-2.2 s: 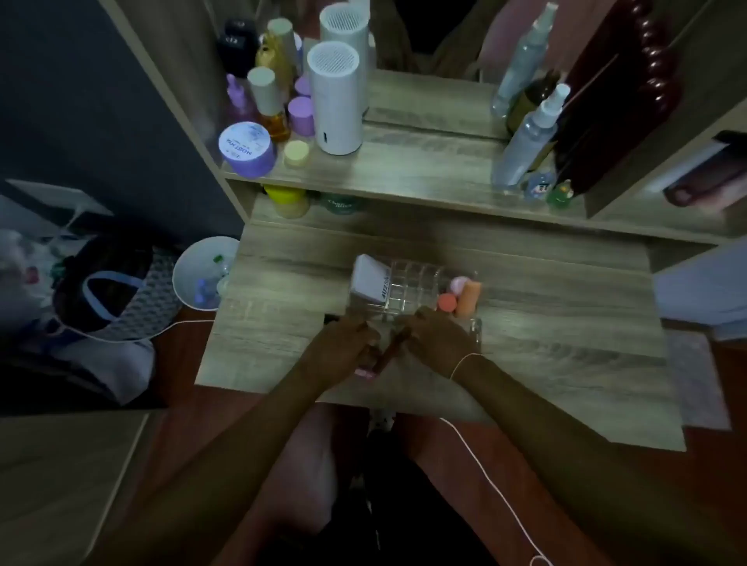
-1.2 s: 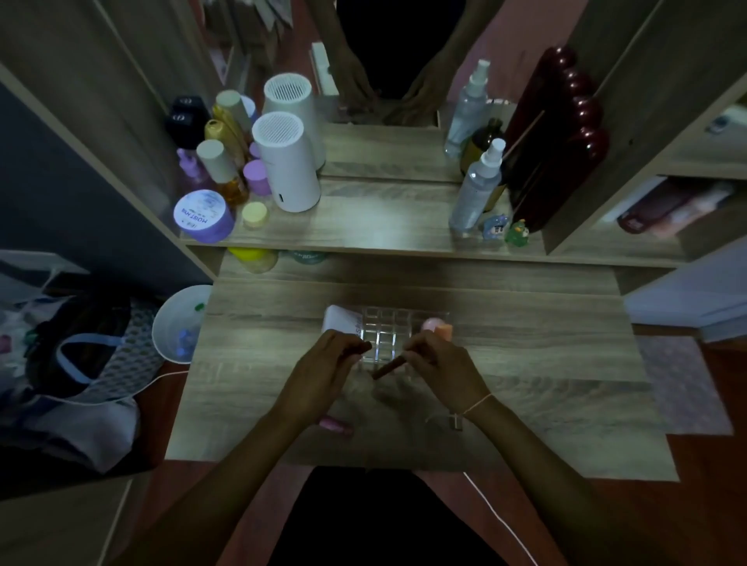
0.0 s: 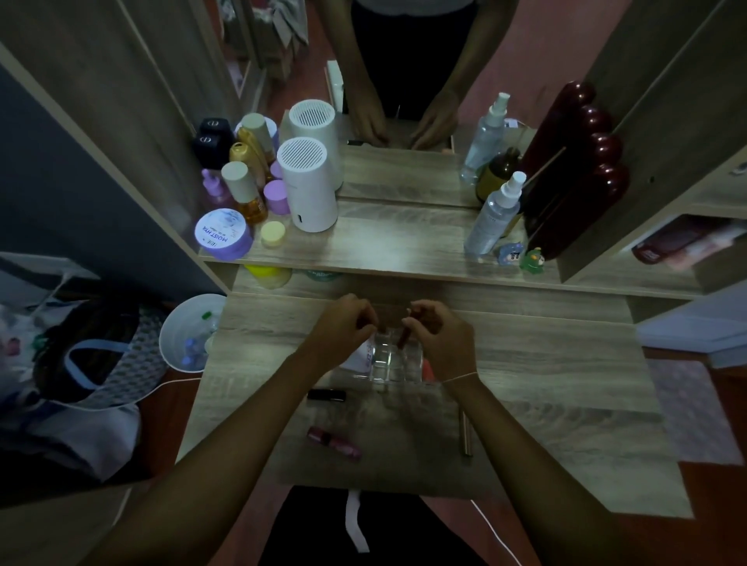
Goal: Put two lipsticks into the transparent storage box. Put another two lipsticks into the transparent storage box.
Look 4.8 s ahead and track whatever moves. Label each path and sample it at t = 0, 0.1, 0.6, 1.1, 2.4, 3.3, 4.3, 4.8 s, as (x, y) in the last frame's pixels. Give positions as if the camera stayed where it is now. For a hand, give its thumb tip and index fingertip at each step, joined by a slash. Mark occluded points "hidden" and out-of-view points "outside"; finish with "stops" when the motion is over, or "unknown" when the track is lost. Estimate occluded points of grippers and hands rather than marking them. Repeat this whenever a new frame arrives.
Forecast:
pink lipstick: (334, 443) (334, 443) (334, 443) (334, 443) (334, 443) (334, 443) (377, 374) (378, 341)
gold lipstick with silver top: (466, 432) (466, 432) (466, 432) (466, 432) (466, 432) (466, 432) (468, 396) (433, 333)
left hand: (373, 326)/(375, 323) (374, 322)/(375, 318) (388, 332)/(389, 318) (386, 337)/(389, 321) (342, 353)/(342, 309) (337, 441)/(337, 419) (380, 379)/(373, 378) (383, 340)/(378, 343)
right hand: (408, 319)/(414, 304) (409, 317)/(413, 303) (400, 326)/(401, 311) (400, 336)/(400, 320) (428, 359)/(446, 320) (413, 433)/(425, 412) (458, 394)/(470, 386) (427, 339)/(434, 329)

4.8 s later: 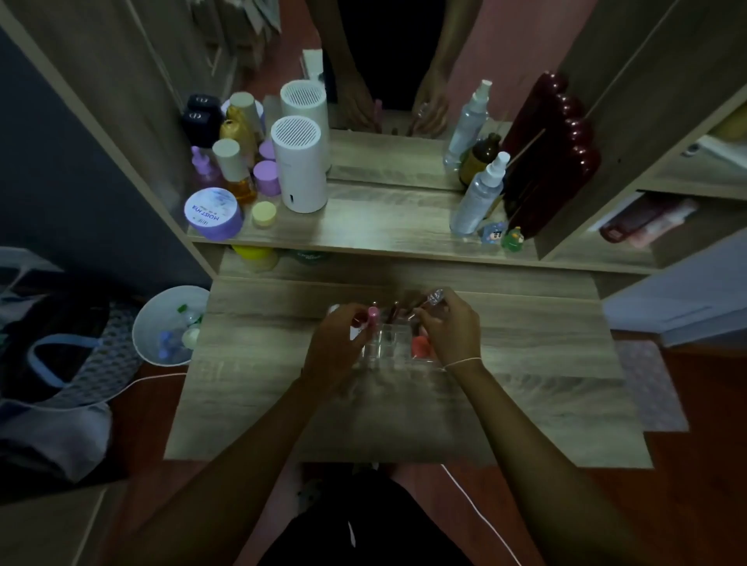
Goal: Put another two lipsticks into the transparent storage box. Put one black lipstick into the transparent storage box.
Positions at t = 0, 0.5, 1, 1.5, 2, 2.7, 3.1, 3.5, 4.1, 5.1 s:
gold lipstick with silver top: (425, 306) (414, 308) stops
black lipstick: (313, 373) (313, 373) (313, 373) (313, 373) (313, 373) (313, 373) (313, 373) (313, 373) (325, 385) (395, 331)
left hand: (376, 316)/(371, 320) (382, 323)/(373, 324) (376, 329)/(375, 327) (376, 327)/(373, 324) (376, 331)/(371, 324) (376, 328)/(364, 325) (298, 345)/(301, 336) (288, 395)/(286, 358) (295, 403)/(294, 362) (344, 407)/(349, 365)
right hand: (418, 314)/(424, 304) (409, 320)/(408, 306) (405, 320)/(403, 307) (406, 322)/(407, 308) (407, 318)/(409, 306) (407, 324)/(412, 301) (398, 337)/(408, 314) (324, 397)/(324, 373) (331, 387)/(333, 367) (389, 338)/(394, 331)

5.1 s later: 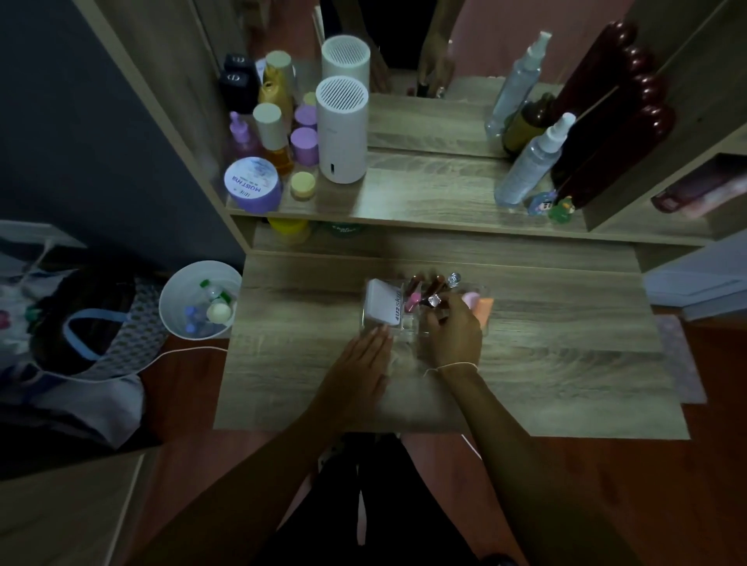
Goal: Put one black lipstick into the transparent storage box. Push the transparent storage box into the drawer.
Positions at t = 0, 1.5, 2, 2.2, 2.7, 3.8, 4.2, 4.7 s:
transparent storage box: (423, 315) (423, 315) (423, 315) (423, 315) (423, 315) (432, 309) (452, 308) (493, 302)
black lipstick: (438, 306) (429, 305) (429, 303) (428, 304) (452, 292) stops
left hand: (385, 380)/(388, 340) (387, 378)/(388, 337) (388, 375)/(389, 334) (388, 377)/(390, 340) (379, 363)/(356, 323) (388, 362)/(368, 318) (406, 361)/(389, 316) (457, 354)/(428, 310)
right hand: (430, 312)/(436, 306) (417, 300)/(436, 309) (419, 305)/(436, 311) (421, 309)/(443, 308) (455, 364)/(485, 338) (461, 353)/(492, 326) (481, 352)/(513, 327) (521, 346)/(549, 319)

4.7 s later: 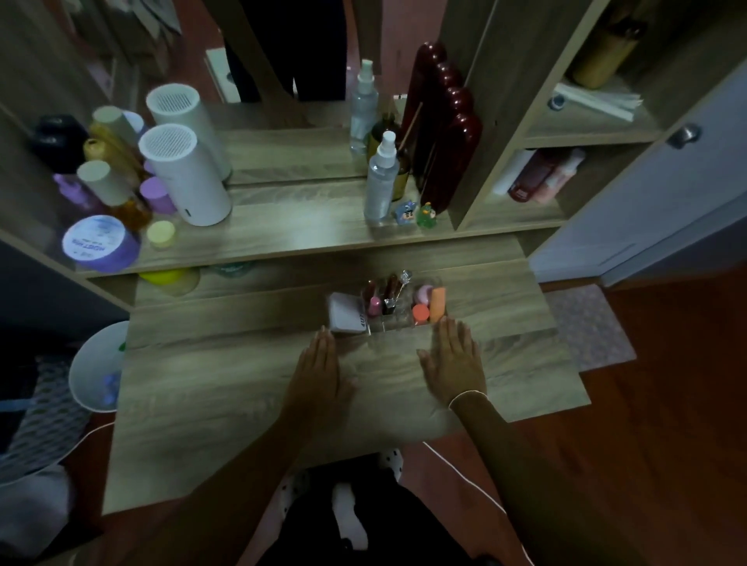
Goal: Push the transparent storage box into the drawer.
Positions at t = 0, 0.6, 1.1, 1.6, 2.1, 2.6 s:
transparent storage box: (386, 313) (431, 296) (454, 288) stops
left hand: (354, 373)/(328, 333) (405, 355)/(374, 317) (429, 347)/(397, 309) stops
right hand: (422, 349)/(445, 318) (466, 332)/(484, 303) (487, 325)/(502, 298) (489, 324)/(506, 295) stops

